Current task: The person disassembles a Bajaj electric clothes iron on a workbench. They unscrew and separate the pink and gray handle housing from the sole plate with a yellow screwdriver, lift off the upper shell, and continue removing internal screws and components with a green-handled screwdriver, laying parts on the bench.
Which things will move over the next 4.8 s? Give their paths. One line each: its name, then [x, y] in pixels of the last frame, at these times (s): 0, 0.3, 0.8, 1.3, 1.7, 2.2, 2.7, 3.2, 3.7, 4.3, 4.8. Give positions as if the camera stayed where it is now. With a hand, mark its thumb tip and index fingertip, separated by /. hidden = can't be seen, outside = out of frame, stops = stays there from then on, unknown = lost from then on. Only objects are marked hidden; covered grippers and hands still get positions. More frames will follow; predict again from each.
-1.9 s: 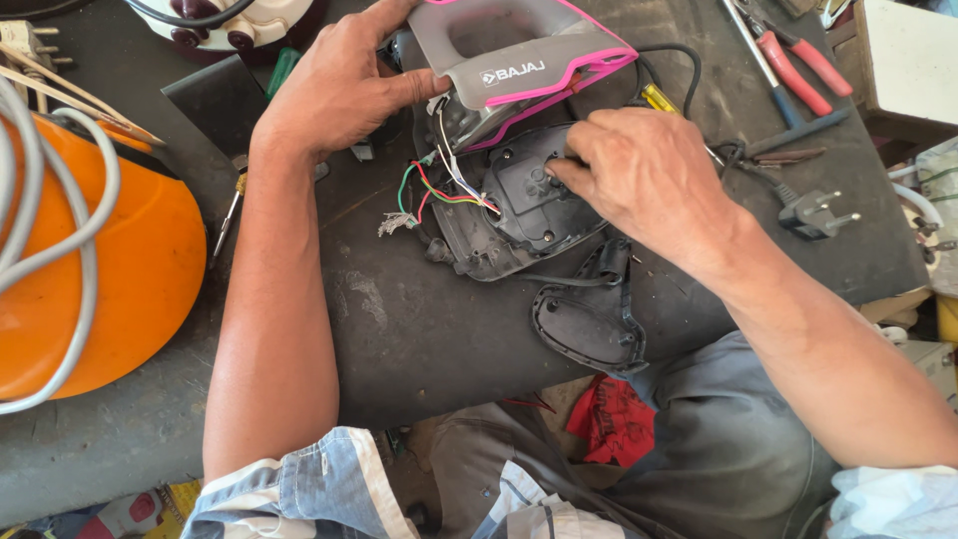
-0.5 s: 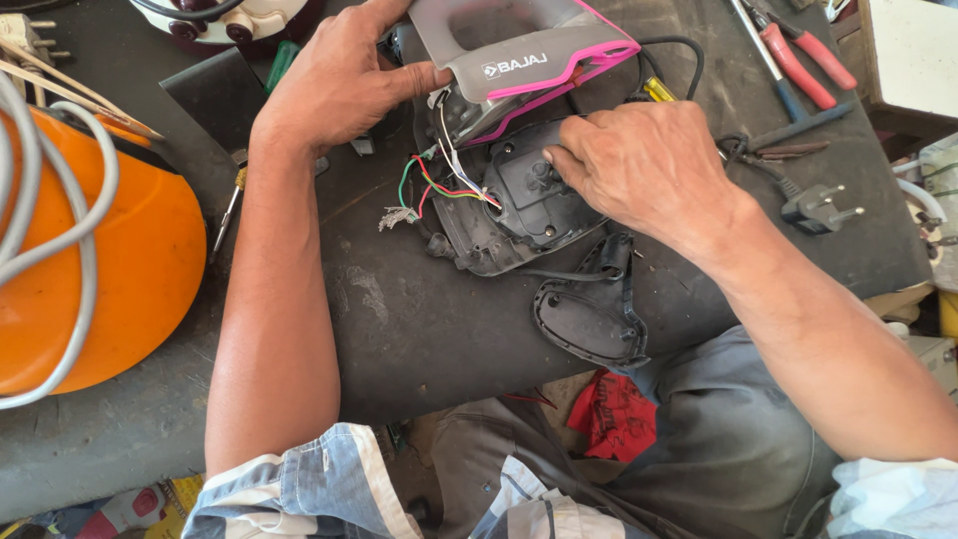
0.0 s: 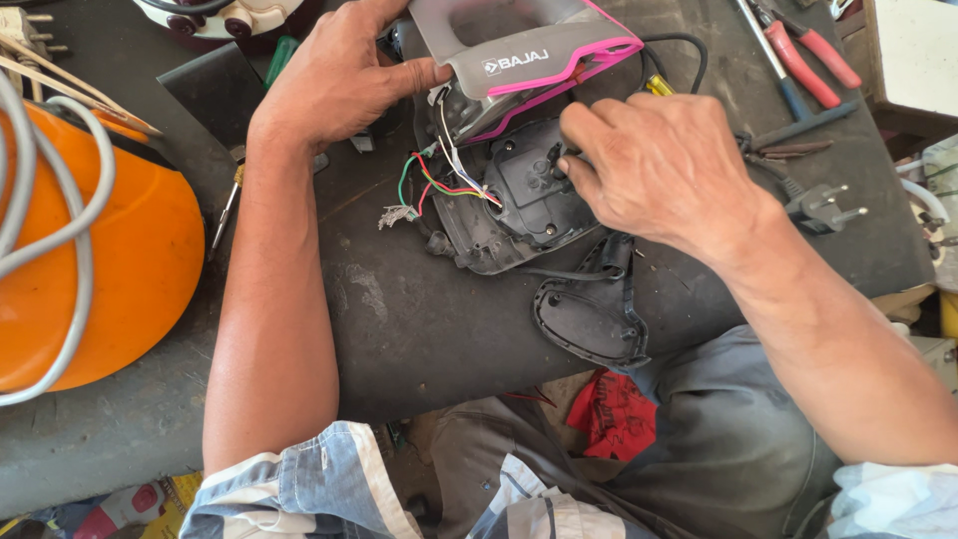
small yellow screwdriver: [659, 87] [659, 87] [659, 87] [659, 87] [659, 87] [659, 87] [659, 87] [659, 87] [659, 87] [698, 100] hidden
left hand: [455, 74]/outside [457, 72]/outside [456, 71]/outside [458, 69]/[447, 2] [457, 69]/[446, 2] [457, 70]/[446, 1] [458, 71]/[447, 2] [454, 79]/[440, 9] [438, 46]/[411, 10] [423, 35]/outside [428, 28]/[417, 22]
right hand: [568, 164]/[594, 144] [567, 159]/[587, 147] [566, 164]/[590, 143] [578, 167]/[571, 157] [576, 169]/[569, 149] [577, 172]/[574, 157] [573, 173]/[572, 150] [571, 165]/[591, 141] [724, 120]/[737, 110] [669, 106]/[657, 65] [678, 123]/[733, 54]

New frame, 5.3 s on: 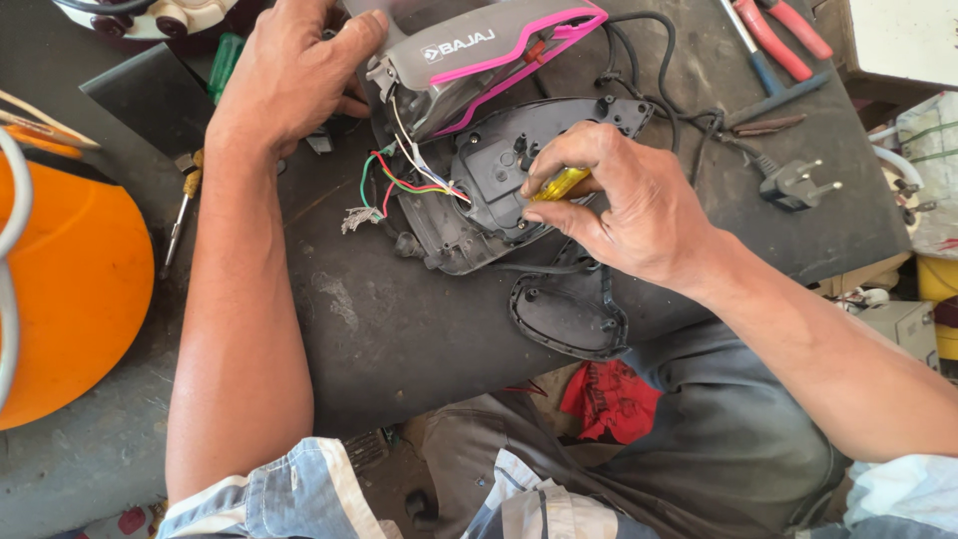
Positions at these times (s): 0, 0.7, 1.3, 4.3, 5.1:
pink and gray iron handle housing: [467, 48] [472, 50] [461, 43] outside outside
small yellow screwdriver: [557, 187] [559, 195] hidden [609, 86] [728, 167]
left hand: [380, 14]/[368, 14] [389, 9]/[380, 5] [382, 11]/[375, 16] outside unknown
right hand: [528, 212]/[548, 158] [530, 224]/[552, 186] [576, 208]/[560, 232] [597, 183]/[623, 201] [702, 174]/[704, 178]

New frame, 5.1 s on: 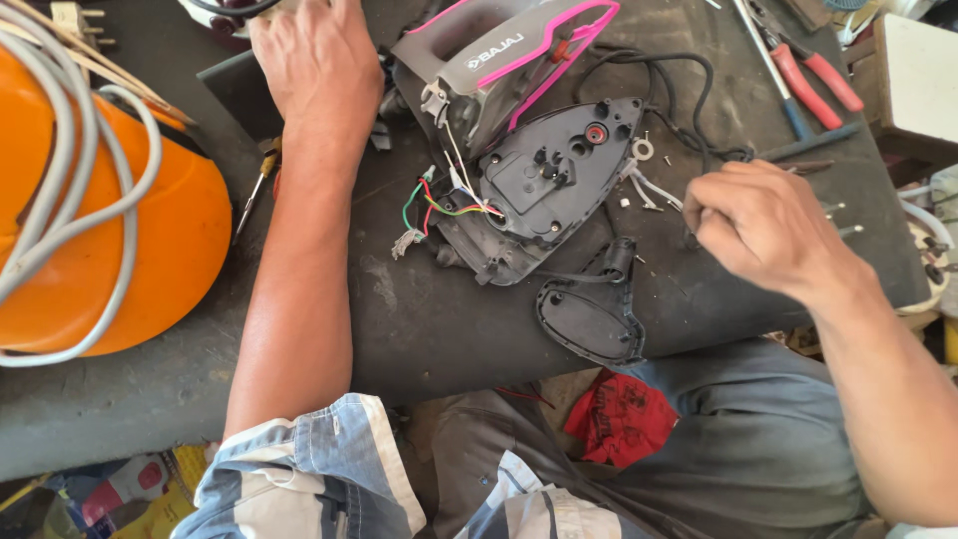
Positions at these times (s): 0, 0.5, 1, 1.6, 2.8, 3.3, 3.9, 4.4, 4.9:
black iron sole plate assembly: [539, 186] [539, 186] [539, 186] [539, 186] [539, 186] [517, 242] [517, 240] [513, 247] [512, 249]
small yellow screwdriver: [718, 218] [761, 249] [781, 230] [781, 230] [781, 230] hidden hidden hidden hidden
green-handled screwdriver: hidden hidden hidden [309, 13] [598, 108] [653, 110] [644, 115] [630, 164] [651, 184]
right hand: [710, 218]/[712, 223] [719, 201]/[719, 189] [718, 198]/[717, 178] [726, 173]/[726, 155] [579, 168]/[677, 50] [655, 141]/[780, 34] [648, 154]/[776, 45] [619, 194]/[682, 122] [731, 159]/[696, 174]

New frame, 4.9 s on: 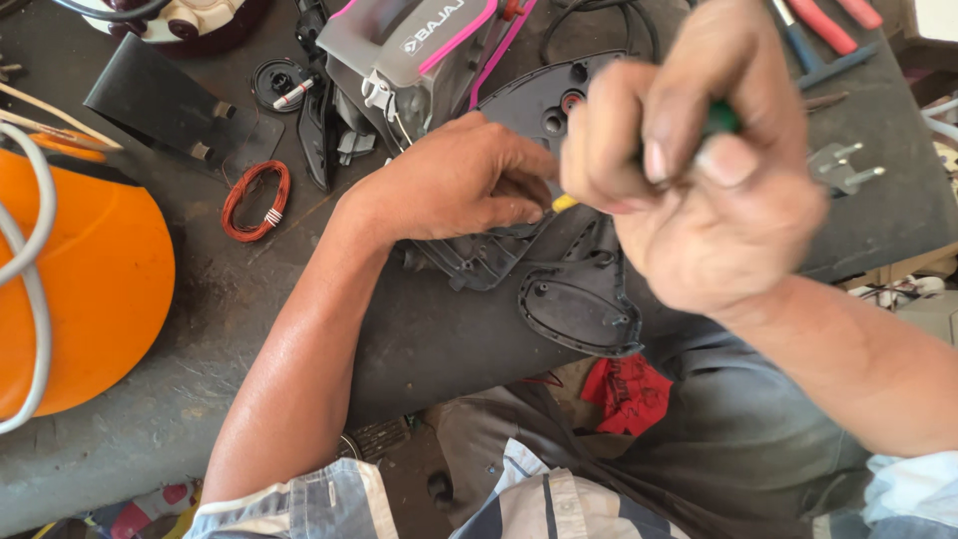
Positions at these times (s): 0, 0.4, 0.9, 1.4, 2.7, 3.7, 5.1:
black iron sole plate assembly: [494, 240] [494, 227] stops
green-handled screwdriver: [629, 165] [658, 156] [633, 158] [612, 180] [618, 175] [612, 215] [616, 180]
left hand: [534, 213]/[560, 179] [523, 192]/[561, 155] [524, 180]/[558, 140] [521, 177]/[560, 141] [531, 211]/[567, 184] [525, 208]/[573, 172] [526, 206]/[575, 167]
right hand: [713, 146]/[674, 159] [729, 162]/[674, 195] [751, 117]/[742, 172] [761, 107]/[710, 184] [722, 154]/[668, 196] [721, 166]/[700, 208] [734, 181]/[677, 200]

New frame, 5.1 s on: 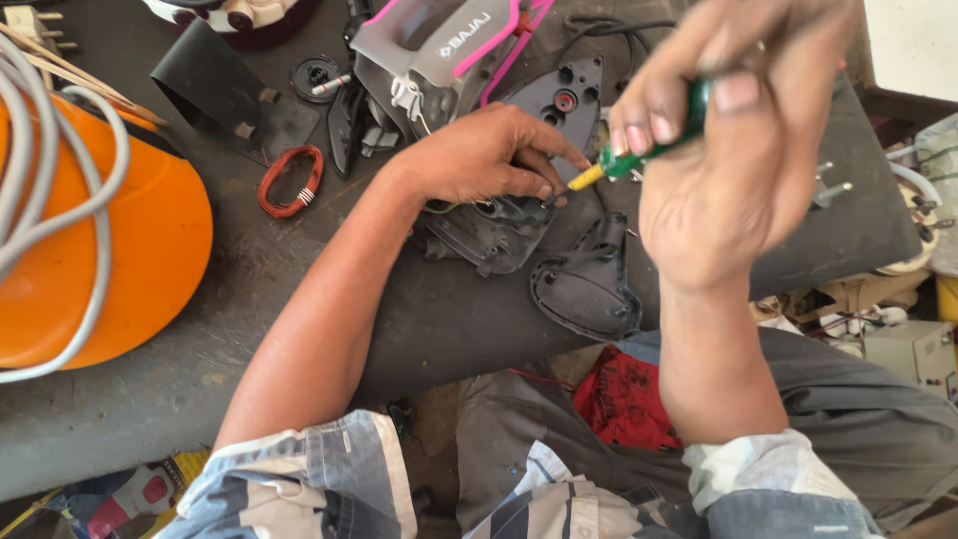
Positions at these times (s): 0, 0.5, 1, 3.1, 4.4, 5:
black iron sole plate assembly: [512, 214] [515, 232] [527, 235] [511, 221] [538, 183] [533, 199]
green-handled screwdriver: [641, 144] [637, 173] [664, 169] [635, 159] [701, 92] [675, 104]
left hand: [542, 194]/[587, 160] [554, 218]/[597, 178] [575, 223]/[614, 181] [560, 195]/[592, 157] [587, 188]/[632, 139] [571, 183]/[613, 141]
right hand: [741, 138]/[691, 162] [716, 113]/[657, 159] [726, 115]/[672, 162] [841, 124]/[754, 167] [725, 125]/[709, 152] [725, 94]/[710, 50]

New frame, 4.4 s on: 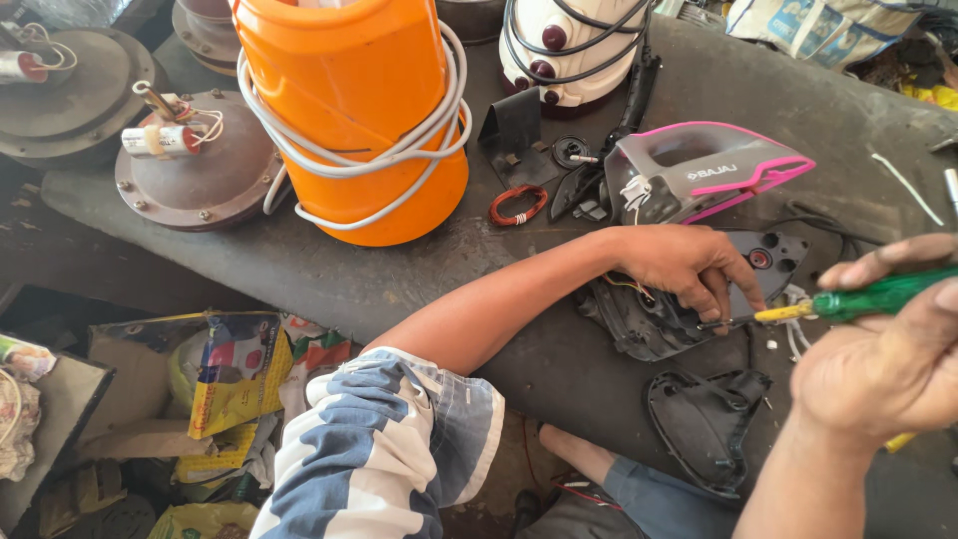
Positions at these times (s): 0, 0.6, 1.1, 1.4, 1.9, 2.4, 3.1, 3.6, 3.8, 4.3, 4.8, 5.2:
black iron sole plate assembly: [677, 307] [665, 317] [658, 319] stops
green-handled screwdriver: [865, 301] [834, 292] [850, 288] [869, 295] [860, 294] [862, 302] [816, 270] [795, 291] [812, 278] [830, 285] [822, 264] [841, 262]
left hand: [719, 332]/[782, 317] [706, 322]/[763, 310] [697, 319]/[750, 307] [697, 323]/[747, 313] [693, 324]/[740, 314] [695, 324]/[748, 313] [691, 320]/[742, 309] [694, 326]/[728, 316] [690, 321]/[747, 308] stops
right hand: [876, 334]/[853, 355] [881, 302]/[885, 269] [932, 307]/[897, 279] outside/[941, 315] [947, 313]/[908, 290] outside/[913, 323] [871, 291]/[853, 267] [849, 319]/[809, 286] [843, 289]/[830, 251] [891, 299]/[880, 267] [886, 267]/[868, 247] [931, 275]/[908, 252]

